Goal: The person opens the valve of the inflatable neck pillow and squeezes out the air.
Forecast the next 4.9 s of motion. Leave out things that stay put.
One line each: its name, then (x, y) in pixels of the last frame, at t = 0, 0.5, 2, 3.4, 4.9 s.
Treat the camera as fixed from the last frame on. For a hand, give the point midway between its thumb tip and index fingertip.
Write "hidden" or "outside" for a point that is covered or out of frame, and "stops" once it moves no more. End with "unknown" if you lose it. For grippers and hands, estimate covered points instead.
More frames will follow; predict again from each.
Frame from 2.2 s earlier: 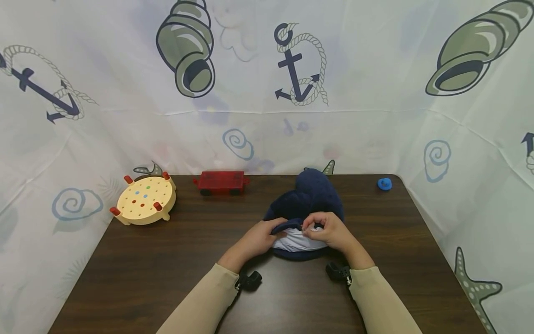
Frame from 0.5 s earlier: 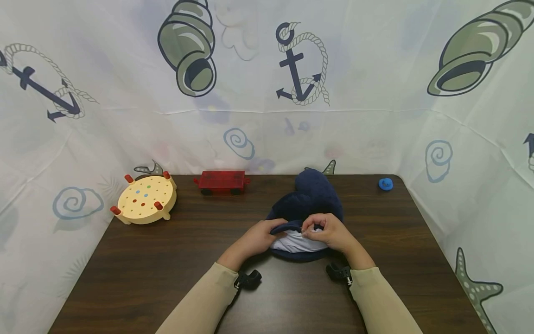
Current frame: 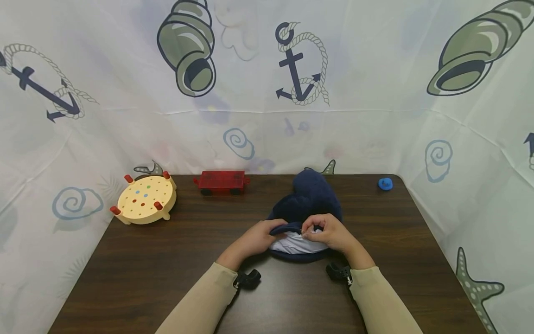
left hand: (281, 232) (282, 232) (281, 240) (288, 227) (293, 226)

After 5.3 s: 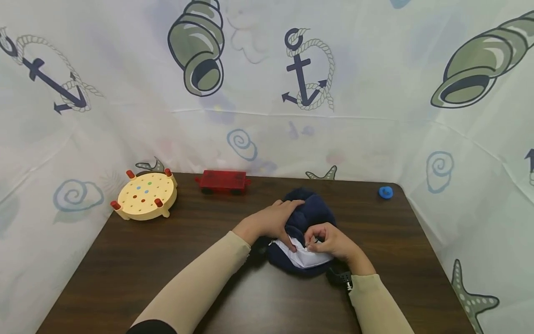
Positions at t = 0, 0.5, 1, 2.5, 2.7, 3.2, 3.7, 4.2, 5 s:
left hand: (294, 225) (291, 229) (285, 243) (275, 230) (275, 227) stops
right hand: (300, 246) (301, 245) (299, 244) (295, 236) stops

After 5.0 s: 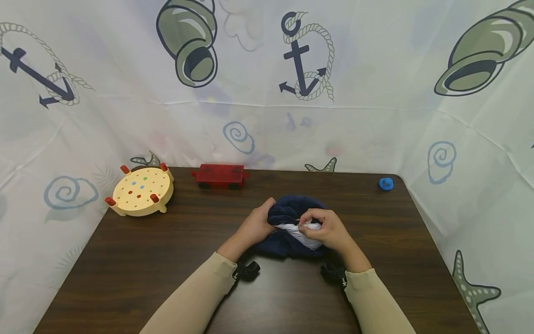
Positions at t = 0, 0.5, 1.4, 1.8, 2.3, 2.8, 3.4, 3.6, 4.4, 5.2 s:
left hand: (274, 219) (274, 218) (273, 218) (273, 218) (275, 223) (279, 229) (281, 226) (279, 226) (273, 225) (285, 227)

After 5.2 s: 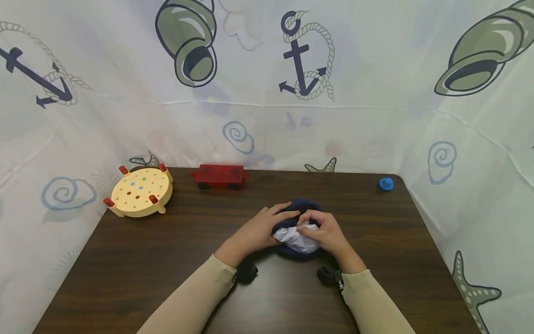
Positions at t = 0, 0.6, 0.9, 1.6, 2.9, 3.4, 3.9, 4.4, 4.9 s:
left hand: (285, 227) (282, 226) (280, 225) (280, 218) (277, 225) (276, 225) (272, 226) (267, 229) (275, 228)

